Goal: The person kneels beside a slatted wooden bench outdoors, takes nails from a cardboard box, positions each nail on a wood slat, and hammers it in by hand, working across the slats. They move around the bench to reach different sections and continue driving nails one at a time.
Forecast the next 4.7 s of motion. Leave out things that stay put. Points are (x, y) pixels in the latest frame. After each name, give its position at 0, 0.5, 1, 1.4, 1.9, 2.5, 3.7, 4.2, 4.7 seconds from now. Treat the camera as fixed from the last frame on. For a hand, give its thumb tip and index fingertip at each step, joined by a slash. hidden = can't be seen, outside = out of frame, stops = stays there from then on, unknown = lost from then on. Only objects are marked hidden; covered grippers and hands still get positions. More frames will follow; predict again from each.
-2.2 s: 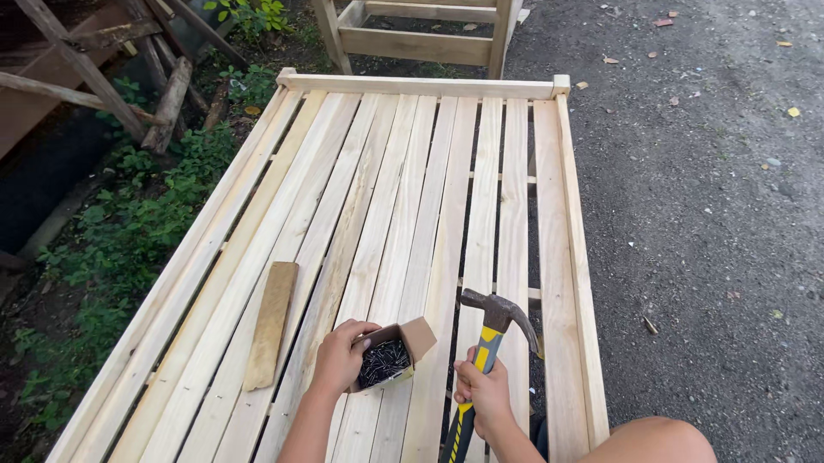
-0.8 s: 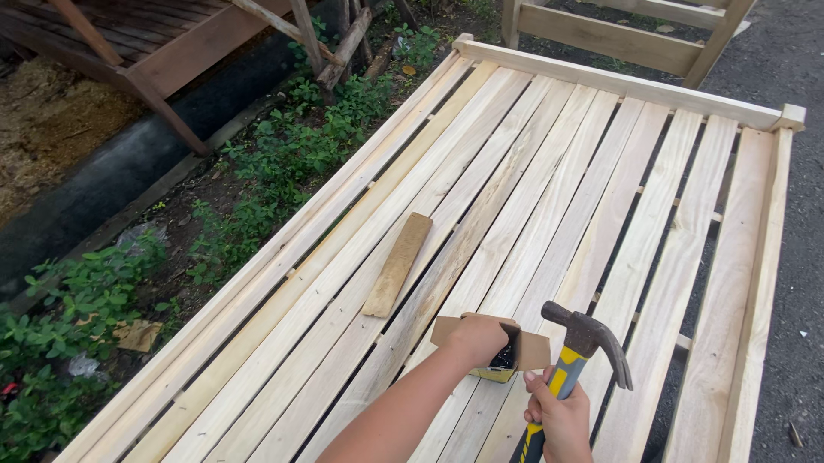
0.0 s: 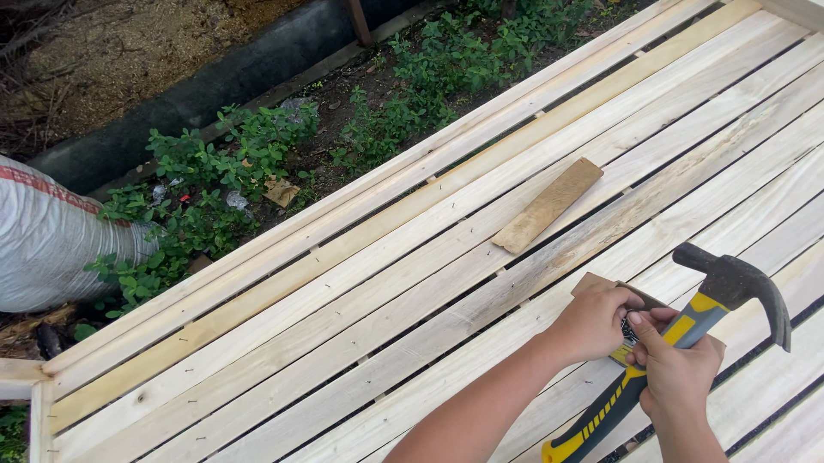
claw hammer with yellow and black handle: (680, 332) (777, 429) outside outside outside outside outside outside outside
small steel nail: hidden (744, 389) outside outside outside outside outside stops
left hand: (624, 307)/(638, 305) (709, 395)/(718, 395) outside (818, 386)/(811, 388) (800, 382)/(795, 383) (801, 390)/(797, 390) (783, 381)/(770, 333) (772, 385)/(765, 341) (772, 386)/(765, 341)
right hand: (633, 317)/(648, 314) (738, 394)/(751, 402) outside outside outside outside/(795, 431) outside outside outside

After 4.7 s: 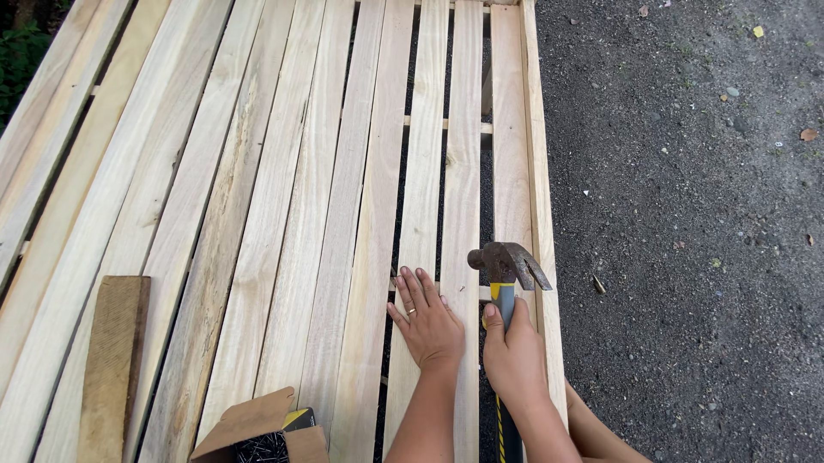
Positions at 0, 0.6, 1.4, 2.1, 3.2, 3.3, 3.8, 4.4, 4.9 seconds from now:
claw hammer with yellow and black handle: (503, 306) (488, 317) (457, 347) (400, 382) (433, 374) (460, 368) (474, 360) (467, 364) (466, 360)
small steel nail: hidden hidden hidden hidden (377, 327) (391, 320) (410, 282) stops
left hand: (443, 299)/(417, 270) (443, 298)/(418, 268) (332, 352)/(339, 356) (278, 381)/(286, 370) (377, 323)/(380, 313) (401, 319)/(398, 304) (410, 280)/(407, 282) stops
right hand: (491, 307)/(500, 314) (475, 324)/(488, 327) (432, 365)/(440, 347) (375, 406)/(383, 387) (406, 383)/(413, 374) (435, 372)/(439, 368) (450, 364)/(457, 360) (444, 372)/(451, 366) (448, 356)/(450, 367)

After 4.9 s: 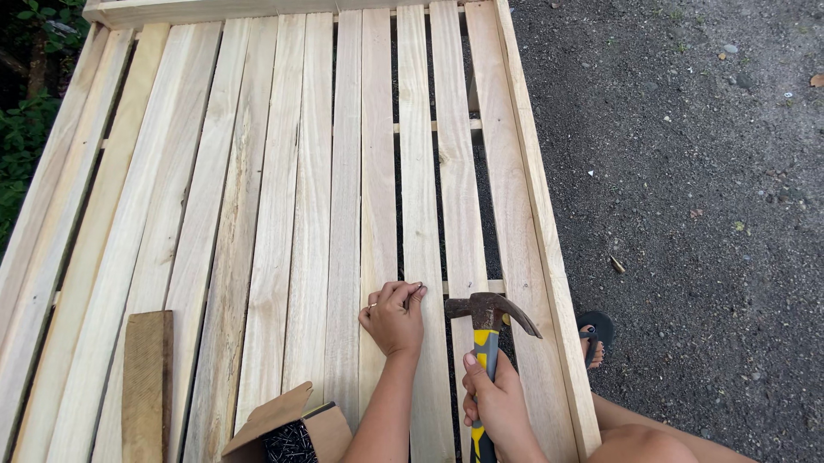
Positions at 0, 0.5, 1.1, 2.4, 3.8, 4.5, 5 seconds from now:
claw hammer with yellow and black handle: (485, 356) (447, 317) (450, 312) (390, 390) (436, 296) (547, 279) (524, 284)
yellow cardboard box of nails: (290, 435) (290, 435) (290, 435) (290, 435) (371, 320) (517, 223) (505, 220)
small steel nail: hidden hidden hidden hidden hidden (426, 266) (398, 266)
left hand: (423, 287)/(420, 291) (426, 295)/(425, 296) (404, 301)/(399, 284) (305, 397)/(313, 401) (371, 318)/(386, 314) (429, 267)/(428, 258) (400, 266)/(401, 260)
right hand: (467, 354)/(471, 365) (439, 326)/(453, 322) (443, 323)/(457, 319) (373, 402)/(386, 408) (405, 319)/(423, 305) (547, 244)/(550, 256) (518, 236)/(526, 252)

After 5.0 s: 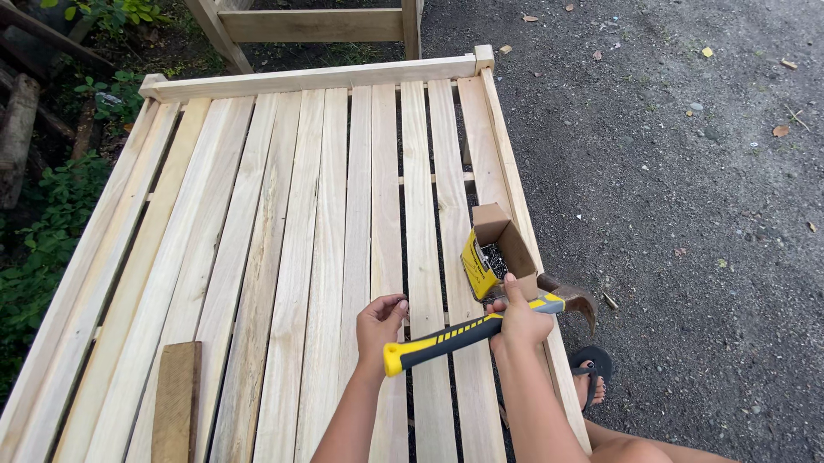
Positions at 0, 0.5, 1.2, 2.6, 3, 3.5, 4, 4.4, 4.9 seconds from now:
claw hammer with yellow and black handle: (518, 315) (539, 316) (455, 382) (417, 352) (421, 348) (488, 332) (550, 340) (560, 337) (441, 368)
small steel nail: (403, 301) (371, 298) (384, 321) hidden (391, 323) stops
left hand: (405, 302)/(406, 296) (376, 294)/(372, 290) (385, 322)/(383, 325) (375, 334)/(367, 319) (368, 331)/(359, 317) (407, 272)/(396, 261) (490, 256)/(494, 249) (510, 253)/(513, 250) (352, 357)/(352, 333)
right hand: (509, 271)/(518, 287) (529, 294)/(537, 294) (436, 389)/(442, 384) (411, 356)/(422, 352) (411, 354)/(424, 343) (477, 334)/(478, 344) (544, 333)/(534, 340) (554, 333)/(543, 337) (426, 370)/(426, 373)

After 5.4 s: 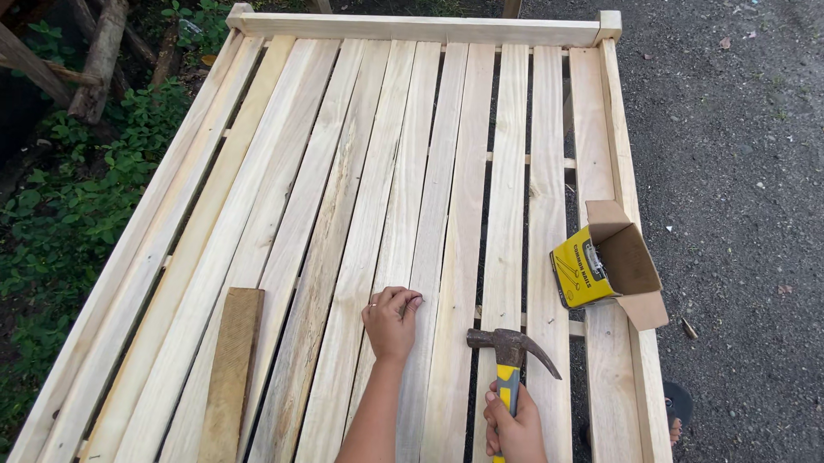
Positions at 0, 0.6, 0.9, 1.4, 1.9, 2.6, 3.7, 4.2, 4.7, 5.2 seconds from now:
claw hammer with yellow and black handle: (507, 390) (508, 396) (508, 396) (462, 348) (450, 342) (458, 329) (723, 355) (710, 283) (650, 228) (558, 239)
left hand: (418, 299)/(416, 300) (416, 302)/(416, 303) (423, 305)/(419, 305) (426, 309)/(423, 308) (402, 311)/(399, 289) (398, 304)/(397, 283) (556, 263)/(553, 264) (592, 282)/(580, 281) (643, 260)/(645, 271) (556, 272)/(559, 270)
right hand: (483, 388)/(488, 382) (488, 398)/(491, 392) (488, 399)/(491, 394) (452, 352)/(464, 351) (443, 349)/(457, 339) (449, 333)/(461, 342) (698, 371)/(692, 345) (694, 307)/(683, 282) (649, 255)/(630, 238) (563, 268)/(545, 256)

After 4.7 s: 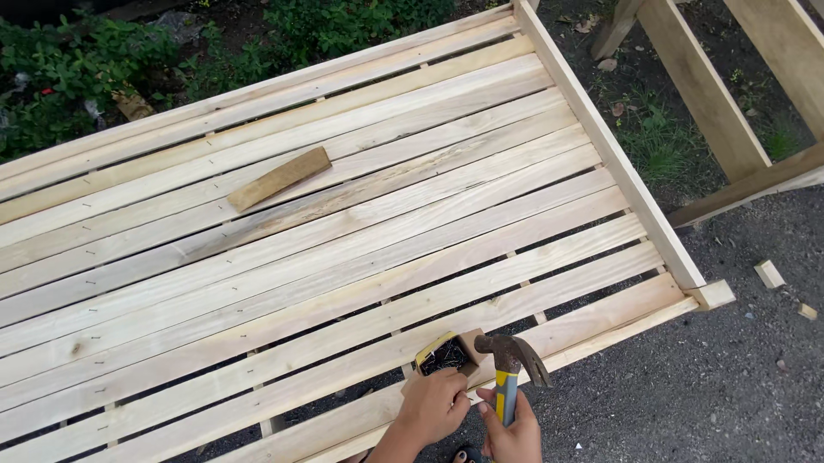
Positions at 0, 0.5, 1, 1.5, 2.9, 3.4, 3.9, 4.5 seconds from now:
claw hammer with yellow and black handle: (505, 396) (462, 333) (432, 242) (441, 218) (427, 232) (419, 271) (421, 263) (407, 254)
yellow cardboard box of nails: (445, 359) (445, 359) (445, 359) (445, 359) (445, 359) (445, 359) (445, 359) (470, 359)
small steel nail: hidden hidden hidden (356, 257) (376, 254) (378, 255) (379, 254) hidden
left hand: (463, 393)/(457, 397) (436, 341)/(440, 344) (362, 282)/(359, 286) (356, 257)/(352, 258) (373, 258)/(376, 258) (379, 260)/(379, 259) (363, 266)/(357, 258) (450, 366)/(451, 362)
right hand: (482, 402)/(494, 386) (440, 345)/(448, 331) (430, 251)/(435, 235) (392, 261)/(392, 256) (427, 238)/(431, 253) (415, 279)/(427, 277) (411, 271)/(422, 275) (404, 264)/(417, 267)

